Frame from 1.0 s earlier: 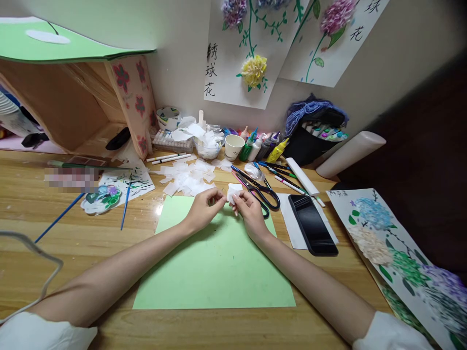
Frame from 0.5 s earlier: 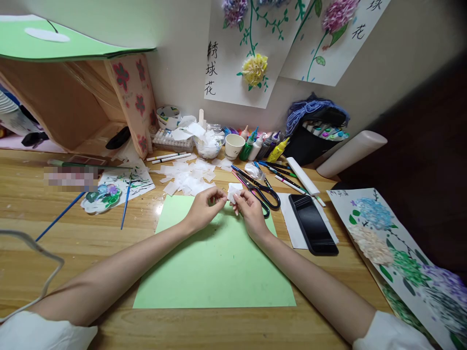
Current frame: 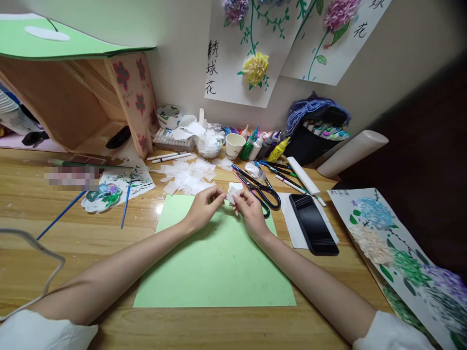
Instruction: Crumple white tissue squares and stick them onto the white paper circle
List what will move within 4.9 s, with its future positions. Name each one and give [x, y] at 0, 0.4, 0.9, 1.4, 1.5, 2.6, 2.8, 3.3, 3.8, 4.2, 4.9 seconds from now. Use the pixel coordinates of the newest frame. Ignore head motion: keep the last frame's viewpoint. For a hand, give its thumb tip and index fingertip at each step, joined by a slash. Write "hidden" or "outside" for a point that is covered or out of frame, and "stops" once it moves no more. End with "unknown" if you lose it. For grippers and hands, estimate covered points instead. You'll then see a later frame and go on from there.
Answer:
white tissue square: [233, 195] [232, 196] [232, 195] [229, 197] [228, 196] [229, 197] [229, 195] [229, 196] [209, 182] [205, 185] hidden
left hand: [226, 194]/[225, 202] [227, 196]/[226, 201] [228, 196]/[225, 200] [229, 196]/[228, 200] [229, 196]/[228, 200] [231, 197]/[225, 200] [227, 194]/[223, 199] [212, 183]/[210, 188] [210, 188]/[209, 192] [209, 182]/[210, 187] [213, 193]/[212, 182]
right hand: [233, 195]/[233, 200] [232, 195]/[233, 201] [236, 196]/[241, 190] [229, 200]/[226, 197] [232, 198]/[228, 199] [232, 197]/[230, 197] [233, 196]/[233, 197] [234, 196]/[235, 199] [205, 177]/[202, 179] [209, 181]/[208, 179] [230, 149]/[220, 148]

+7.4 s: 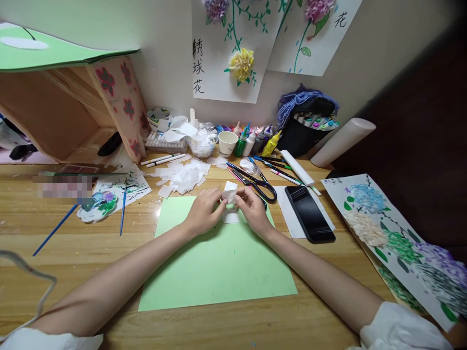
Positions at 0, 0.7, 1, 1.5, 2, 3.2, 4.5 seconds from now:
left hand: [227, 201]/[224, 207] [226, 198]/[227, 203] [227, 196]/[227, 202] [225, 196]/[224, 203] [228, 205]/[228, 209] [213, 198]/[211, 203] [225, 200]/[224, 196]
right hand: [235, 196]/[234, 197] [233, 200]/[228, 195] [233, 201]/[226, 192] [232, 202]/[224, 194] [234, 200]/[231, 201] [244, 197]/[242, 199] [228, 196]/[225, 205]

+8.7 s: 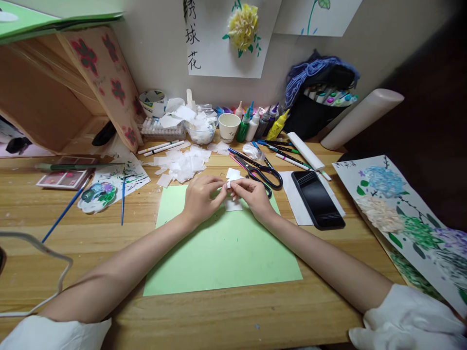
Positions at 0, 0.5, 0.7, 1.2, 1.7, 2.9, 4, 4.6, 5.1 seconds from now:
white tissue square: [228, 185] [228, 184] [228, 184] [226, 185] [225, 183] [225, 188] [204, 170] [224, 180] [224, 180]
left hand: [227, 187]/[228, 188] [226, 186]/[228, 187] [227, 187]/[228, 188] [227, 187]/[228, 189] [218, 178]/[216, 189] [217, 176]/[213, 187] [190, 169]/[194, 178] [216, 176]/[212, 186] [218, 179]/[214, 173]
right hand: [230, 185]/[228, 188] [228, 189]/[226, 187] [227, 189]/[227, 187] [228, 190]/[228, 190] [229, 190]/[233, 192] [230, 186]/[234, 200] [211, 167]/[217, 180] [223, 188]/[226, 195] [231, 184]/[231, 190]

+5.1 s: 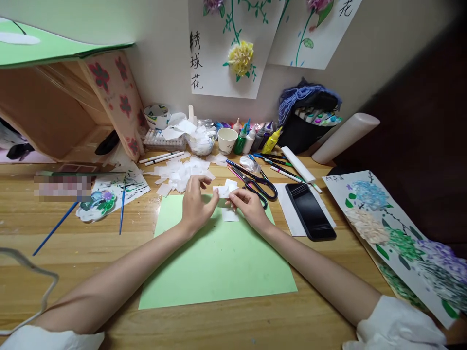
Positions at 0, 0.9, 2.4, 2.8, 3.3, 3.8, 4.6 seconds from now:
left hand: [217, 190]/[213, 184] [227, 201]/[224, 201] [222, 190]/[219, 194] [223, 194]/[220, 190] [226, 202]/[225, 201] [226, 200]/[224, 202] [228, 203]/[228, 198]
right hand: [229, 195]/[229, 201] [229, 198]/[226, 205] [227, 199]/[229, 207] [230, 195]/[233, 208] [231, 195]/[233, 213] [227, 202]/[224, 206] [229, 199]/[226, 202]

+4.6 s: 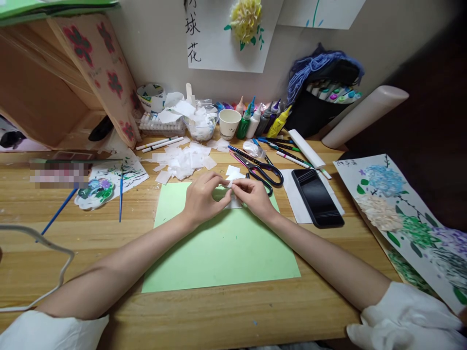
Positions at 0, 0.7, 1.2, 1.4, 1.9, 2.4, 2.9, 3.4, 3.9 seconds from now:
small stack of white tissue squares: [233, 204] [233, 204] [233, 204] [233, 204] [233, 204] [229, 201] [226, 185] stops
white tissue square: [230, 185] [223, 183] [225, 188] [227, 187] [217, 175] [206, 165] stops
thin white tissue layer: hidden [216, 180] [212, 177] [183, 166] hidden hidden hidden hidden hidden
left hand: [230, 190]/[230, 185] [215, 176]/[215, 179] [206, 170]/[206, 176] [191, 164]/[191, 165] [211, 171]/[208, 174] [204, 172]/[203, 160] [228, 186]/[226, 188] [221, 180]/[211, 197] [222, 183]/[223, 196]
right hand: [231, 186]/[227, 189] [227, 189]/[227, 193] [232, 190]/[236, 196] [234, 189]/[237, 195] [234, 183]/[231, 182] [237, 199]/[237, 201] [229, 184]/[231, 186] [225, 195]/[224, 193] [229, 188]/[232, 201]

